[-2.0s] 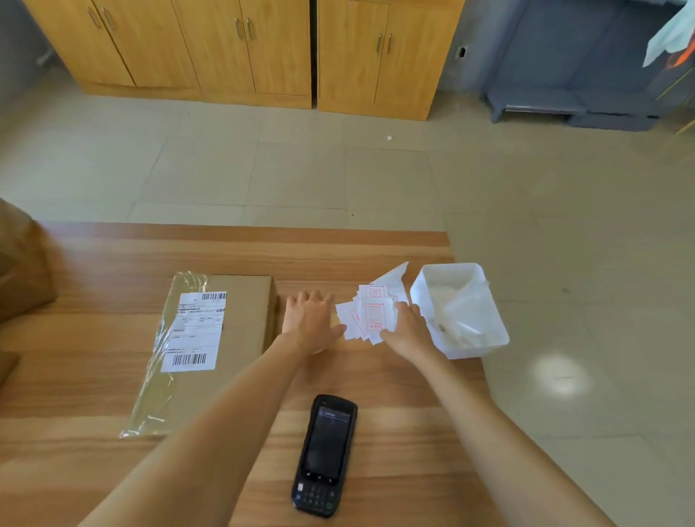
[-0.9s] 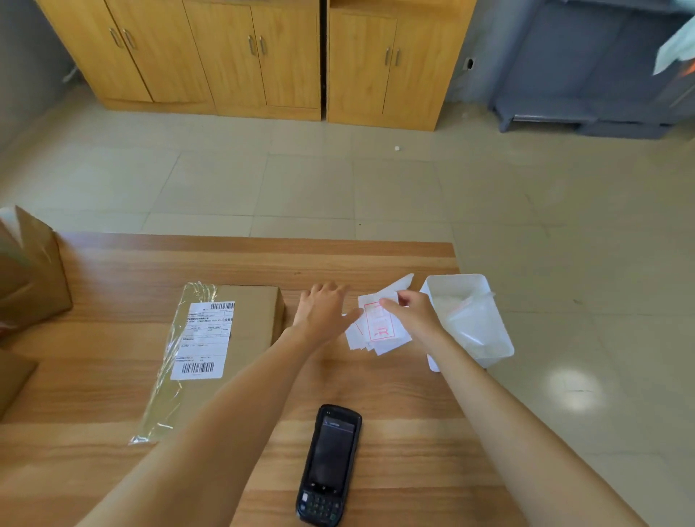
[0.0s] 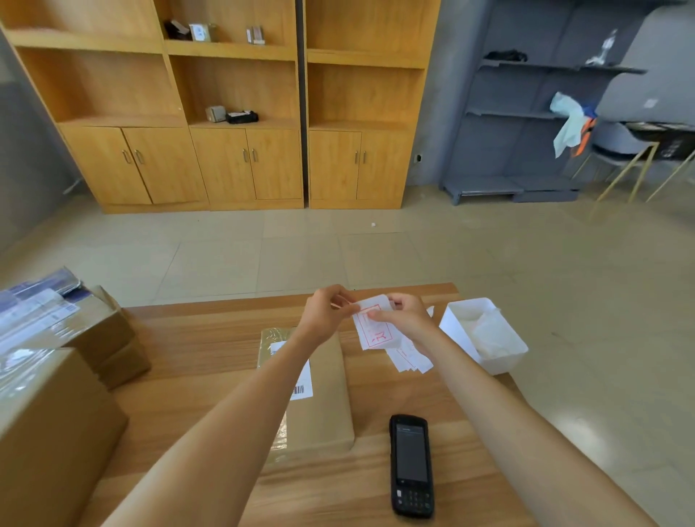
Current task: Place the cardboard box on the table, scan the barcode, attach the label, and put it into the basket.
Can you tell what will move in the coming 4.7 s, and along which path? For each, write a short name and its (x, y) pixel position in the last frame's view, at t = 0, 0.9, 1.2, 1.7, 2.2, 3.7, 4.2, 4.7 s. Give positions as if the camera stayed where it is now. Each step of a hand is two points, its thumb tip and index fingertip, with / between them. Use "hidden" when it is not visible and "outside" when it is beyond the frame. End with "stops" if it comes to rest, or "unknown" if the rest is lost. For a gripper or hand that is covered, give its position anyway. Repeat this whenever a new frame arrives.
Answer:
white label with red stamp: (375, 323) (356, 335) (356, 324) (332, 307) (326, 305) (448, 322) (445, 321) (351, 336)
translucent label backing paper: hidden (378, 350) (383, 338) (377, 316) (383, 316) (489, 327) hidden hidden
left hand: (357, 308)/(353, 305) (344, 313)/(343, 313) (337, 309)/(337, 308) (309, 298)/(308, 298) (303, 297)/(302, 296) (435, 310)/(436, 311) (434, 304)/(434, 305) (339, 316)/(325, 289)
right hand: (368, 314)/(371, 307) (375, 332)/(366, 317) (373, 323)/(371, 309) (379, 308)/(379, 303) (389, 304)/(388, 301) (509, 326)/(505, 320) (456, 307)/(453, 296) (364, 322)/(359, 318)

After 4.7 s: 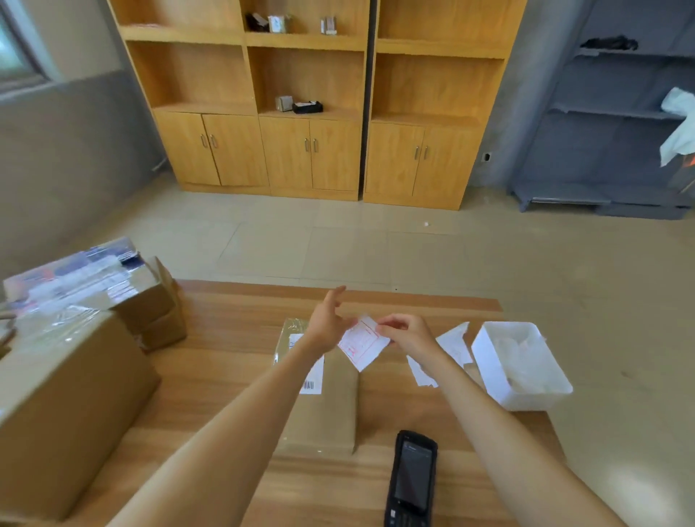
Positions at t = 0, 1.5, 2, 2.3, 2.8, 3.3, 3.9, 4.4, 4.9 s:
white label with red stamp: (364, 342) (305, 382) (303, 393) (305, 395) (303, 401) (300, 407) (296, 414) (292, 392) (292, 392)
left hand: (354, 320)/(345, 290) (314, 387)/(311, 373) (309, 401)/(303, 383) (308, 407)/(301, 387) (303, 410)/(302, 389) (312, 392)/(306, 378) (310, 417)/(316, 386) (289, 401)/(281, 385) (276, 370)/(278, 386)
right hand: (378, 330)/(375, 326) (353, 382)/(354, 378) (346, 399)/(348, 395) (349, 406)/(350, 403) (347, 409)/(349, 409) (348, 391)/(359, 376) (319, 420)/(336, 411) (331, 411)/(355, 382) (347, 384)/(342, 398)

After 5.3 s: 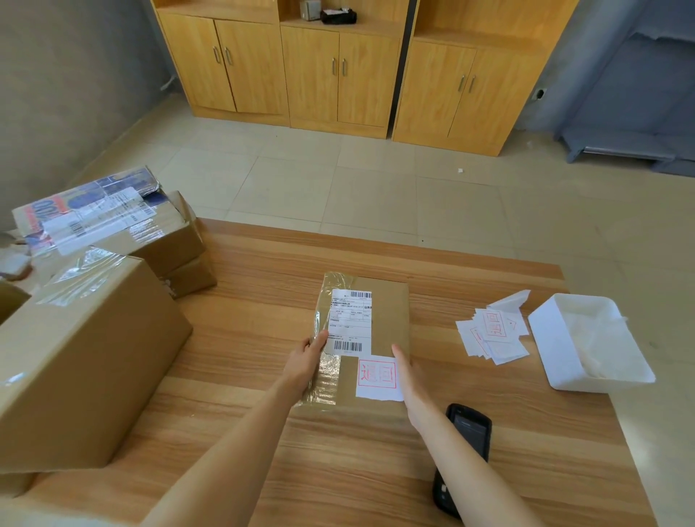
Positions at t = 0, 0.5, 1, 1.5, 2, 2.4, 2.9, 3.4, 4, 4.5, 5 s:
small taped cardboard box: (361, 342) (325, 314) (212, 424) outside outside outside outside outside outside outside outside
left hand: (329, 326)/(322, 341) (281, 312)/(273, 325) (132, 478)/(135, 477) outside unknown
right hand: (391, 347)/(387, 359) (360, 310)/(355, 322) (259, 388)/(266, 397) outside outside outside outside outside outside outside outside

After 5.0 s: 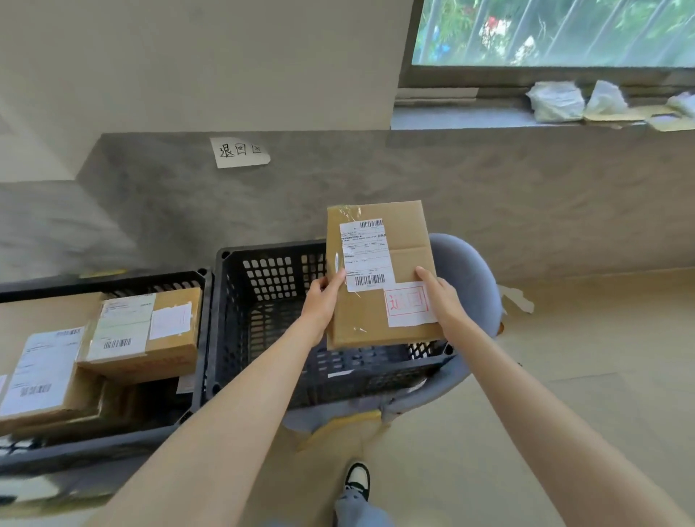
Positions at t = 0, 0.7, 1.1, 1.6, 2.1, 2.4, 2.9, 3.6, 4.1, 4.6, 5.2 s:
small taped cardboard box: (381, 274) (376, 303) (375, 317) (373, 324) (375, 325) (375, 327) (375, 327) (375, 327) hidden hidden hidden
left hand: (344, 268)/(331, 278) (350, 298)/(339, 307) (353, 313)/(340, 321) (353, 322)/(341, 324) (358, 322)/(343, 324) (356, 310)/(342, 306) (370, 225)/(358, 216) unknown
right hand: (417, 268)/(412, 280) (398, 296)/(402, 308) (394, 310)/(394, 323) (392, 316)/(398, 326) (395, 321)/(403, 322) (392, 306)/(404, 302) (418, 235)/(437, 231) unknown

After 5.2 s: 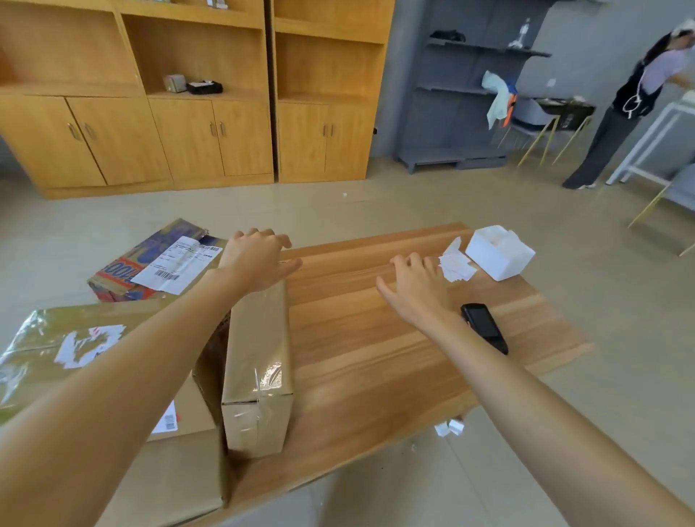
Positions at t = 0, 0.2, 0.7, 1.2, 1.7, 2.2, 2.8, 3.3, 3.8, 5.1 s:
large plain cardboard box: (258, 364) (258, 364) (258, 364) (258, 364) (266, 356) (283, 331) (409, 291) (418, 297) (440, 306) (393, 301)
left hand: (302, 257)/(288, 241) (288, 257)/(271, 248) (271, 275)/(239, 262) (237, 301)/(201, 288) (283, 325)/(233, 302) (313, 327)/(252, 303) (445, 281)/(386, 263) (398, 298)/(391, 303) (431, 323)/(402, 317) (394, 323)/(344, 315)
right hand: (380, 275)/(395, 264) (361, 267)/(372, 258) (348, 258)/(349, 250) (277, 294)/(285, 273) (235, 295)/(265, 266) (251, 294)/(281, 260) (382, 261)/(398, 229) (409, 270)/(428, 242) (463, 281)/(465, 264) (467, 316)/(481, 303)

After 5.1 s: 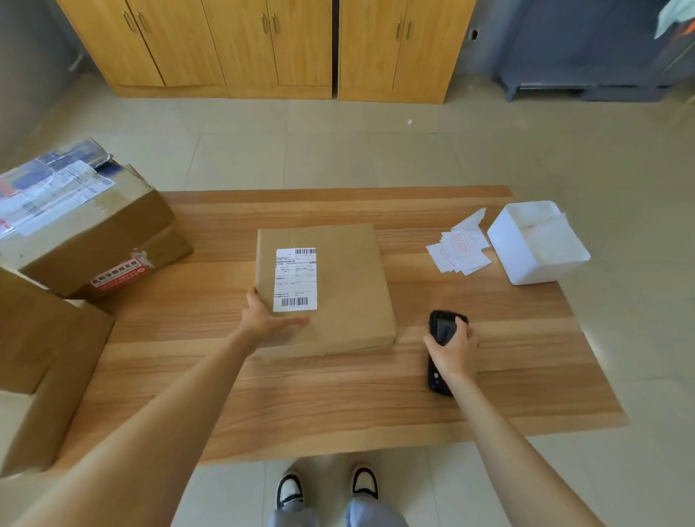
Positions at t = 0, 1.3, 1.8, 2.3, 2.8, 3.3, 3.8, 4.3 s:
black handheld barcode scanner: (445, 350) (343, 339) (299, 360) (290, 368) (322, 342) (452, 346) (458, 357) (456, 361)
left hand: (307, 321)/(258, 292) (309, 329)/(264, 304) (305, 329)/(263, 302) (303, 333)/(263, 302) (312, 330)/(266, 305) (310, 329)/(262, 304) (308, 329)/(259, 305) (310, 329)/(264, 311)
right hand: (422, 333)/(457, 318) (339, 341)/(343, 323) (298, 374)/(318, 327) (294, 383)/(310, 342) (324, 351)/(349, 311) (432, 351)/(453, 325) (434, 376)/(451, 360) (434, 385)/(460, 376)

